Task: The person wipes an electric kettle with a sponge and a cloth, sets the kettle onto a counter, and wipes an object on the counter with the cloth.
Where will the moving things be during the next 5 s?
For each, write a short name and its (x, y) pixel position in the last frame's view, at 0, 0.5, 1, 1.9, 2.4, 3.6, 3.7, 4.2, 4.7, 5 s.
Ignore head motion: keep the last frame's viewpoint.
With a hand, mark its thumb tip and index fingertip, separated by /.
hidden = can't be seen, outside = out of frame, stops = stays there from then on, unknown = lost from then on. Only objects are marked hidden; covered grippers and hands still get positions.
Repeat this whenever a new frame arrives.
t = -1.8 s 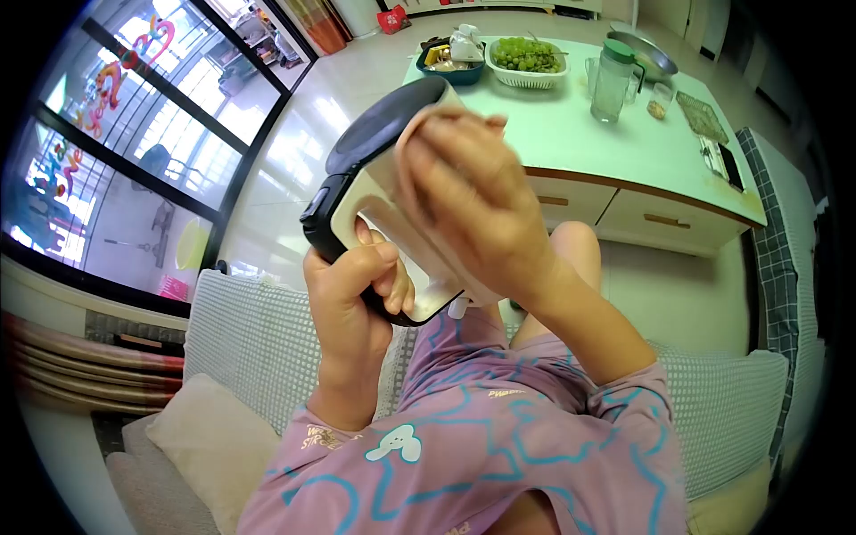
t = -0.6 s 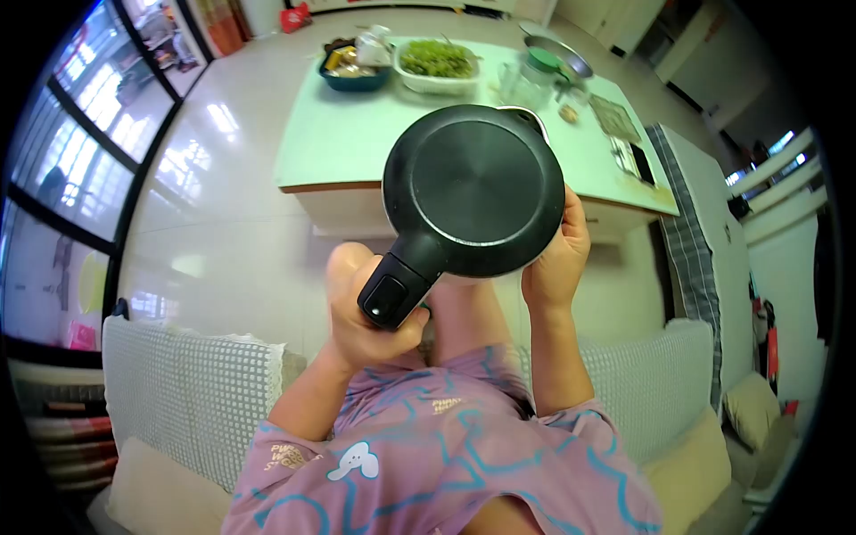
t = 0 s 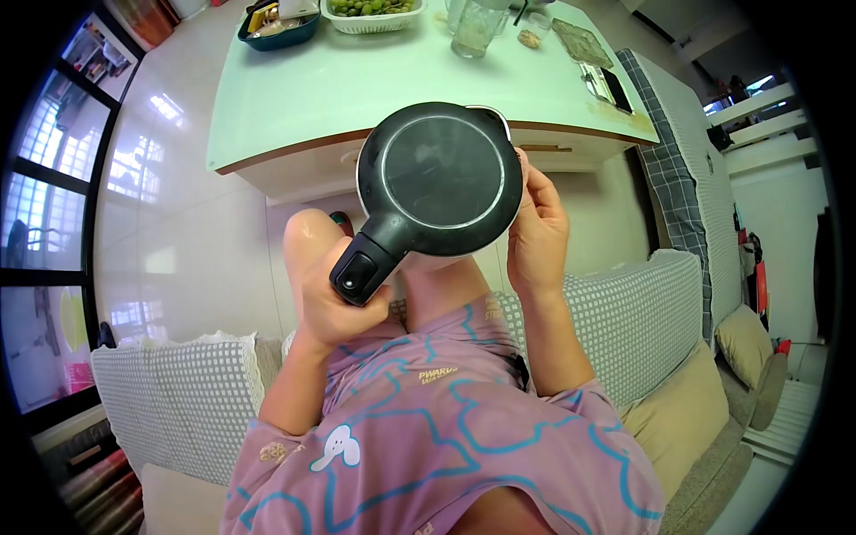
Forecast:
white electric kettle with black lid: (436, 190) (409, 190) (419, 213) (437, 204) (449, 214) (449, 206) (438, 212) (434, 213) (440, 215) (462, 197)
round pink sponge: (520, 171) (436, 219) (400, 170) (468, 215) (480, 150) (501, 153) (451, 144) (444, 152) (454, 146) (516, 209)
left hand: (382, 287)/(380, 258) (373, 299)/(368, 272) (393, 295)/(386, 276) (394, 301)/(384, 287) (404, 305)/(402, 283) (406, 302)/(407, 278) (411, 299)/(411, 275) (419, 295)/(417, 270) (433, 297)/(431, 275) (420, 295)/(423, 266)
right hand: (525, 177)/(510, 159) (460, 241)/(437, 220) (432, 192)/(407, 160) (493, 239)/(471, 203) (492, 175)/(479, 140) (516, 172)/(512, 152) (472, 165)/(458, 136) (471, 179)/(450, 152) (465, 167)/(468, 156) (531, 231)/(520, 197)

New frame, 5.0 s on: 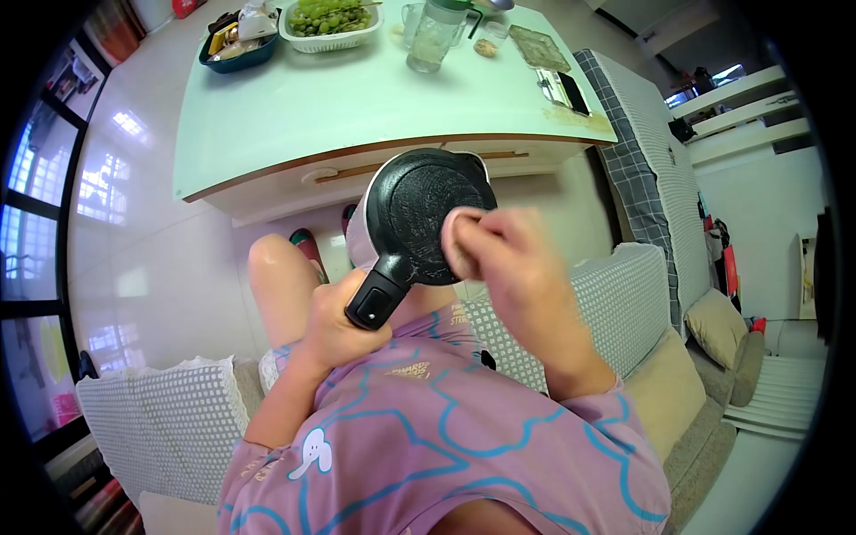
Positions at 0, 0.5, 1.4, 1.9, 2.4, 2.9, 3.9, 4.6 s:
white electric kettle with black lid: (415, 225) (406, 205) (411, 229) (396, 218) (388, 204) (390, 181) (395, 188) (406, 196)
round pink sponge: (461, 241) (401, 254) (452, 183) (422, 216) (379, 249) (342, 236) (418, 191) (399, 242)
left hand: (382, 318)/(383, 292) (379, 308)/(370, 288) (383, 321)/(384, 300) (374, 312)/(372, 284) (375, 305)/(374, 274) (371, 301)/(370, 261) (390, 294)/(384, 268) (381, 293)/(375, 260)
right hand: (477, 260)/(464, 231) (424, 269)/(402, 240) (460, 195)/(450, 172) (431, 238)/(408, 215) (403, 260)/(381, 246) (373, 245)/(341, 232) (432, 210)/(418, 184) (403, 259)/(400, 243)

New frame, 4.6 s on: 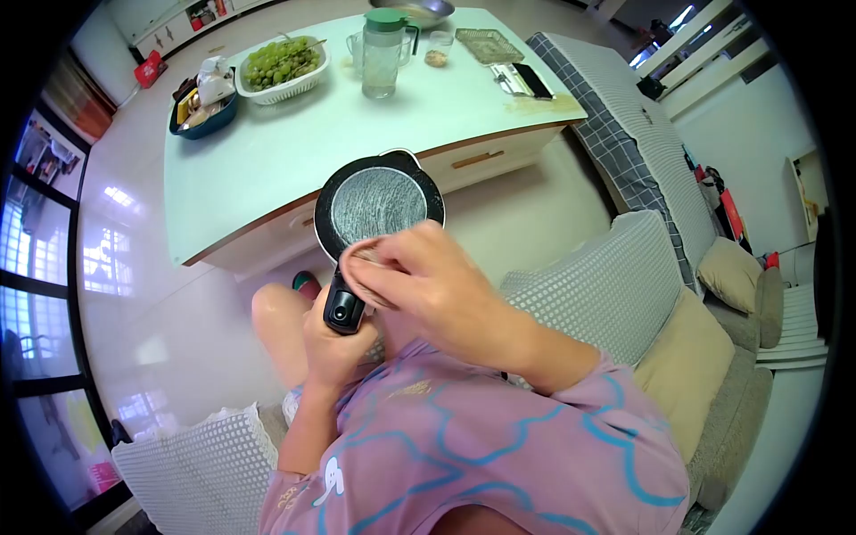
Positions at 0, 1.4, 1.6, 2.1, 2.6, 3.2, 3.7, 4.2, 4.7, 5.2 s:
white electric kettle with black lid: (374, 225) (388, 248) (386, 258) (381, 252) (381, 245) (376, 248) (373, 249) (366, 256) stops
round pink sponge: (365, 272) (438, 213) (392, 186) (416, 188) (428, 221) (384, 191) (381, 208) (361, 216) (359, 216) (353, 214)
left hand: (370, 320)/(359, 290) (377, 339)/(368, 325) (373, 347)/(370, 321) (378, 341)/(366, 325) (376, 334)/(366, 312) (380, 330)/(369, 313) (376, 333)/(371, 302) (374, 332)/(366, 301) (373, 330)/(360, 313) (376, 330)/(371, 300)
right hand: (373, 286)/(367, 272) (453, 219)/(431, 191) (396, 198)/(382, 180) (421, 194)/(412, 180) (430, 240)/(408, 211) (389, 206)/(375, 191) (381, 227)/(369, 216) (364, 241)/(346, 225) (359, 239)/(346, 227) (356, 235)/(332, 219)

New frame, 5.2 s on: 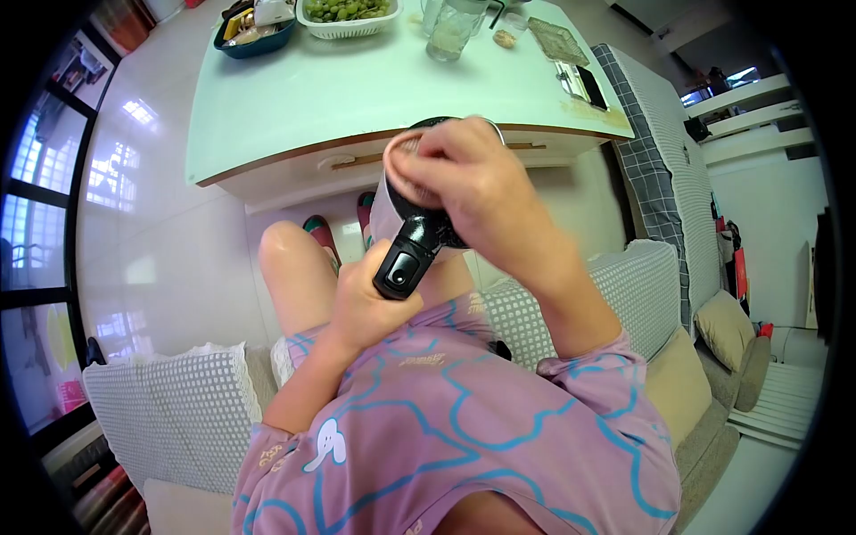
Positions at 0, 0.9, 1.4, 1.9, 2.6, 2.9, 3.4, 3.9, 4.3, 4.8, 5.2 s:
white electric kettle with black lid: (415, 214) (180, 105) (151, 143) hidden hidden hidden (129, 136) (164, 172) (261, 131) (363, 114) (351, 118)
round pink sponge: (408, 166) (417, 89) (408, 102) stops
dark brown cloth: (237, 8) (237, 8) (237, 8) (237, 8) (236, 33) (193, 17) (375, 61) (375, 171) (438, 228) (369, 86) (407, 124)
left hand: (408, 292)/(410, 258) (185, 146)/(186, 149) (177, 184)/(166, 189) unknown
right hand: (426, 185)/(407, 161) (418, 82)/(410, 70) (216, 21)/(218, 18) (228, 27)/(233, 19) (224, 41)/(230, 33) outside outside (364, 207)/(358, 184) (459, 190)/(444, 194) (362, 224)/(322, 134) outside

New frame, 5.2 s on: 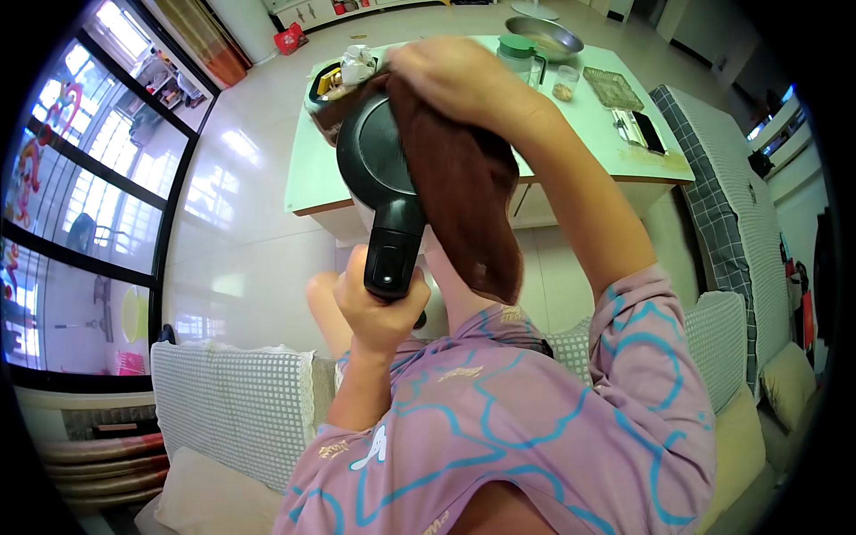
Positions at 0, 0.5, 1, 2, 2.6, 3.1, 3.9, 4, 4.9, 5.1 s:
white electric kettle with black lid: (395, 167) (399, 175) (361, 173) (403, 190) (421, 208) (424, 232) (427, 204) (427, 204) (443, 214) (433, 204)
dark brown cloth: (455, 174) (452, 169) (501, 163) (469, 172) (470, 191) (463, 234) (449, 248) (453, 248) (416, 153) (428, 177)
left hand: (413, 268)/(395, 266) (404, 276)/(393, 261) (329, 254)/(311, 253) (340, 300)/(324, 289) (346, 288)/(338, 277) (362, 279)/(356, 272) (370, 235)/(367, 225) (365, 232)/(361, 224) (383, 177)/(392, 210) (378, 176)/(387, 205)
right hand: (386, 72)/(397, 60) (483, 100)/(443, 108) (491, 209)/(493, 156) (519, 188)/(479, 166) (504, 199)/(486, 180) (486, 222)/(479, 212) (465, 293)/(457, 276) (474, 290)/(466, 269) (419, 199)/(411, 165) (435, 238)/(431, 212)

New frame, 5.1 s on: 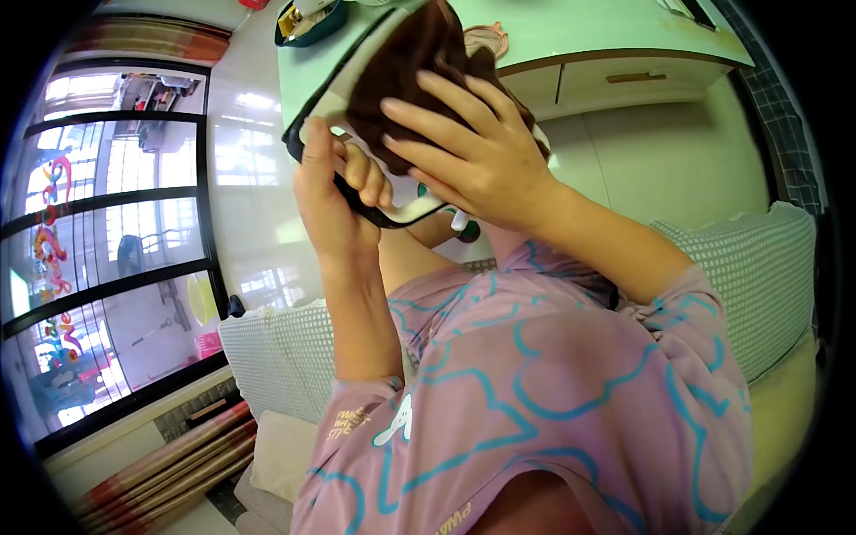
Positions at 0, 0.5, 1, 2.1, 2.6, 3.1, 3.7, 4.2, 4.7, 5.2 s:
white electric kettle with black lid: (401, 127) (397, 111) (396, 90) (418, 127) (408, 136) (433, 122) (355, 219) (326, 277) (323, 320) (311, 331)
dark brown cloth: (421, 83) (528, 123) (433, 148) (529, 171) (502, 162) (529, 106) (396, 172) (374, 235) (372, 236) (378, 248)
left hand: (305, 122)/(339, 149) (305, 128)/(350, 148) (324, 156)/(372, 118) (383, 192)/(377, 191) (377, 236)/(364, 237) (384, 220)/(377, 175) (277, 172)/(280, 177) (272, 172)/(278, 186) (202, 193)/(212, 210) (183, 196)/(190, 211)
right hand: (423, 169)/(402, 138) (582, 83)/(530, 74) (436, 185)/(420, 122) (544, 144)/(516, 127) (508, 115)/(493, 99) (474, 67)/(443, 65) (400, 307)/(353, 249) (404, 352)/(341, 338) (395, 245)/(336, 212) (347, 242)/(282, 220)

